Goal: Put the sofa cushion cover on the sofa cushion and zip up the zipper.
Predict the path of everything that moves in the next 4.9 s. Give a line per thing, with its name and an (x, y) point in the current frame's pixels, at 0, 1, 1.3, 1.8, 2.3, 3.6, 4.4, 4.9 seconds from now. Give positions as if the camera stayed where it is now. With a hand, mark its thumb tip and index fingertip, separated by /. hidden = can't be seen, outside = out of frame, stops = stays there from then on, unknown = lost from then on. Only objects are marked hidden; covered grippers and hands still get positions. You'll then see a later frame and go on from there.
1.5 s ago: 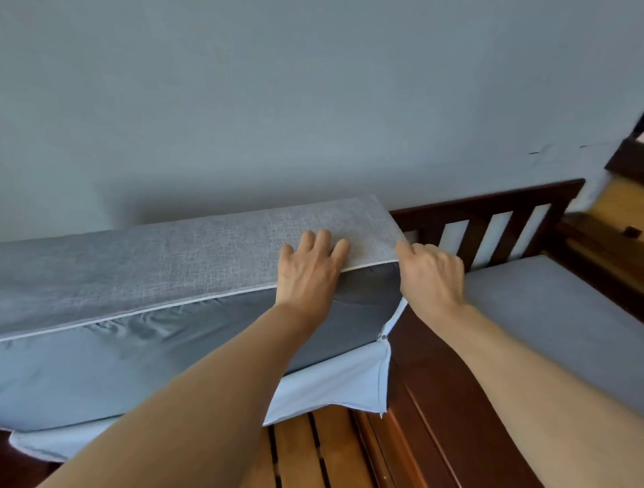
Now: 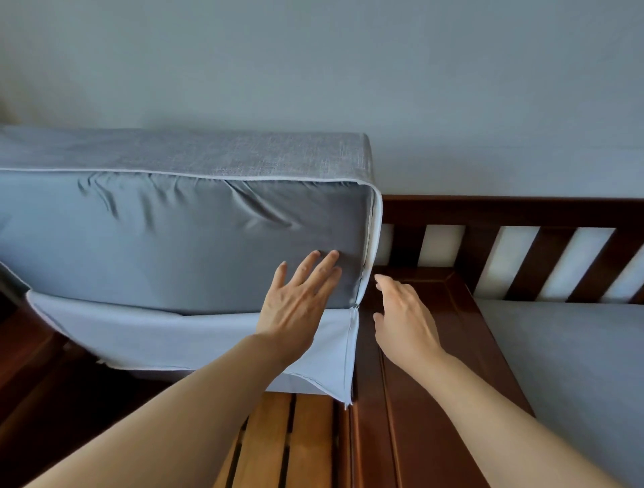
sofa cushion in grey zippered cover: (196, 247) (194, 280) (183, 280) (187, 276) (206, 256) (210, 272) (206, 269) (200, 264)
left hand: (304, 303)/(339, 256) (283, 348)/(291, 329) (323, 363)/(286, 332) (332, 277)/(325, 283) (355, 190)/(351, 192) (356, 175)/(345, 181) stops
right hand: (376, 307)/(374, 274) (322, 345)/(313, 328) (330, 305)/(337, 294) (348, 300)/(348, 290) (383, 261)/(383, 250) (364, 317)/(355, 306) (362, 318)/(355, 295) (367, 308)/(355, 283)

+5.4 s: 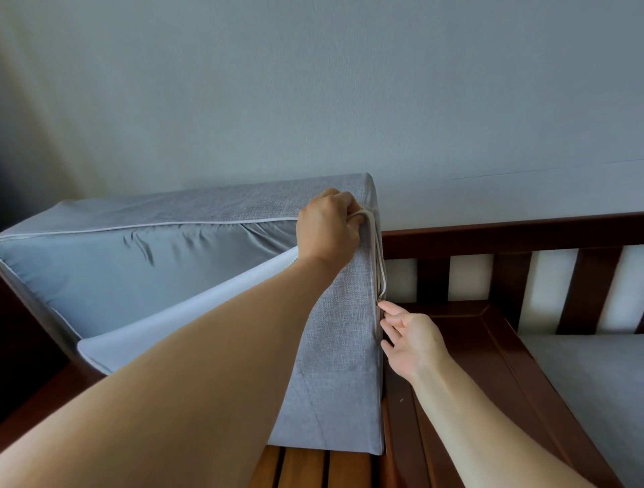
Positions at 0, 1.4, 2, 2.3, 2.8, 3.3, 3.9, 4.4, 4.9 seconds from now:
sofa cushion in grey zippered cover: (216, 297) (196, 247) (164, 249) (158, 254) (135, 259) (113, 254) (76, 244) (107, 246) (117, 248)
left hand: (356, 210)/(351, 216) (318, 207)/(319, 210) (236, 245)/(230, 230) (238, 238)/(232, 227) (87, 256)/(84, 242) (71, 255)/(60, 243) (6, 248)/outside (6, 245)/(8, 234) (37, 235)/(30, 237)
right hand: (388, 327)/(373, 303) (351, 223)/(330, 203) (358, 234)/(337, 215) (304, 241)/(280, 217) (243, 235)/(229, 220) (107, 241)/(103, 230) (41, 239)/(54, 222) (65, 263)/(64, 227) (67, 257)/(64, 225)

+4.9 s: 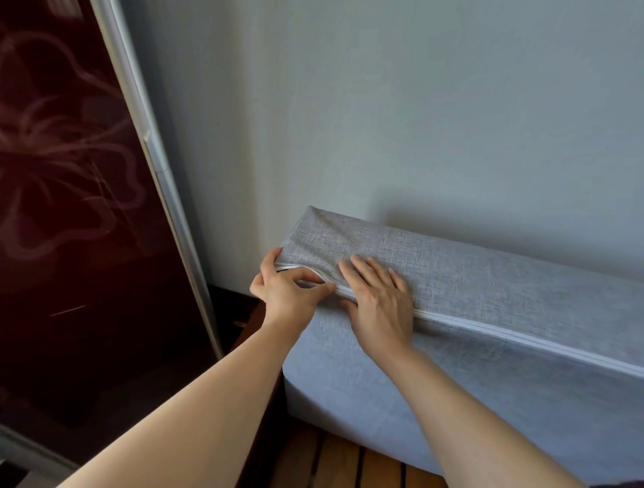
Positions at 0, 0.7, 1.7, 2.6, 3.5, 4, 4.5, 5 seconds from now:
sofa cushion in grey zippered cover: (463, 347) (415, 337) (387, 332) (368, 347) (380, 352) (447, 360) (493, 375) (506, 433)
left hand: (332, 283)/(321, 281) (277, 271)/(274, 276) (279, 289)/(275, 296) (283, 332)/(281, 334) (277, 349)/(285, 342) (384, 344)/(395, 307) (436, 358)/(469, 331) (436, 407)/(480, 412)
right hand: (344, 305)/(345, 266) (285, 287)/(283, 261) (282, 275)/(275, 275) (294, 340)/(280, 310) (297, 353)/(283, 327) (476, 377)/(487, 302) (578, 401)/(593, 351) outside

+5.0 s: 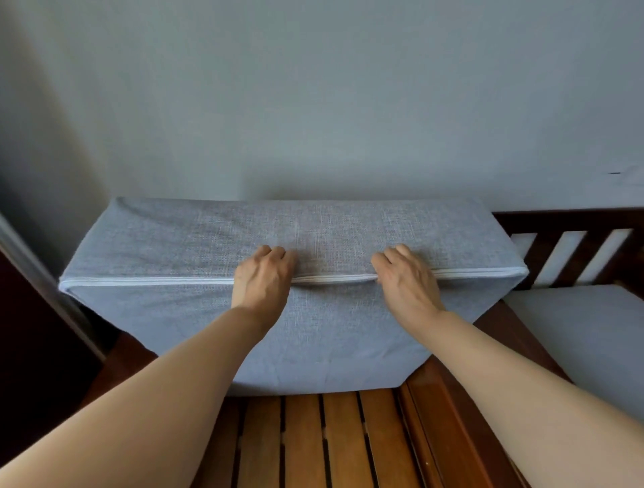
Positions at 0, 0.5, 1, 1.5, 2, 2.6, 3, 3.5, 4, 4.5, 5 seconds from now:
sofa cushion in grey zippered cover: (302, 292) (321, 327) (326, 380) (329, 486) (323, 487) (314, 468) (313, 469) (322, 474) (311, 476) outside outside
left hand: (255, 294)/(279, 282) (276, 344)/(276, 310) (275, 431)/(310, 354) outside outside outside outside outside outside outside outside
right hand: (401, 289)/(387, 282) (390, 355)/(370, 283) (405, 449)/(370, 359) outside outside outside outside outside outside outside outside

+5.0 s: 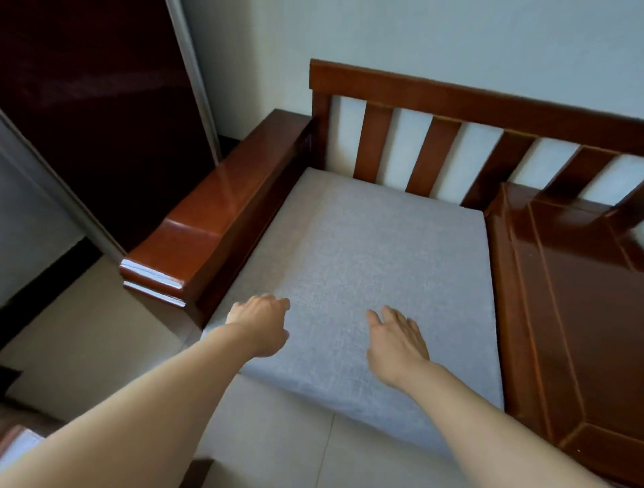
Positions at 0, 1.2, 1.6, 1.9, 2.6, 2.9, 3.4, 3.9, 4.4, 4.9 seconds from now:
left hand: (288, 325)/(290, 296) outside outside outside outside outside outside outside outside outside
right hand: (376, 342)/(367, 304) outside outside outside outside outside outside outside outside outside

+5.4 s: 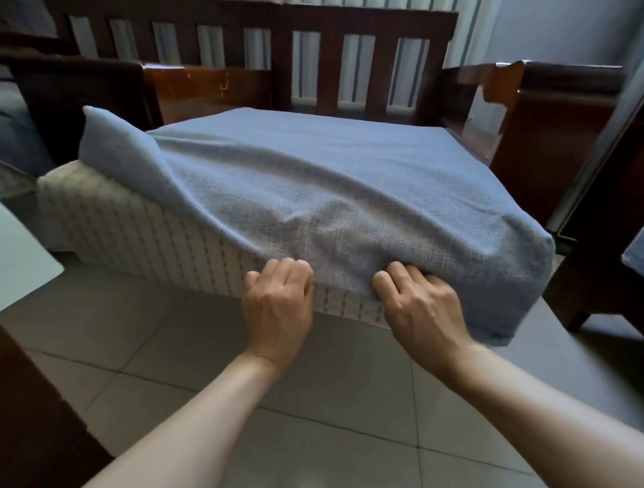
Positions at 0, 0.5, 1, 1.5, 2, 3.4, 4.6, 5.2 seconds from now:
loose grey cover on striped cushion: (332, 201) (341, 196) (347, 200) (342, 209) (322, 201) (312, 205) (315, 207) (349, 212)
left hand: (302, 280)/(304, 289) (326, 252)/(329, 249) (362, 264)/(370, 262) (292, 290)/(287, 284) (348, 293)/(337, 292) (474, 332)/(476, 329) (384, 320)/(368, 310) (288, 284)/(295, 282)
right hand: (395, 284)/(387, 290) (403, 259)/(389, 260) (387, 264)/(380, 246) (360, 304)/(347, 291) (470, 323)/(449, 325) (484, 290)/(487, 294) (487, 320)/(473, 307) (337, 322)/(332, 312)

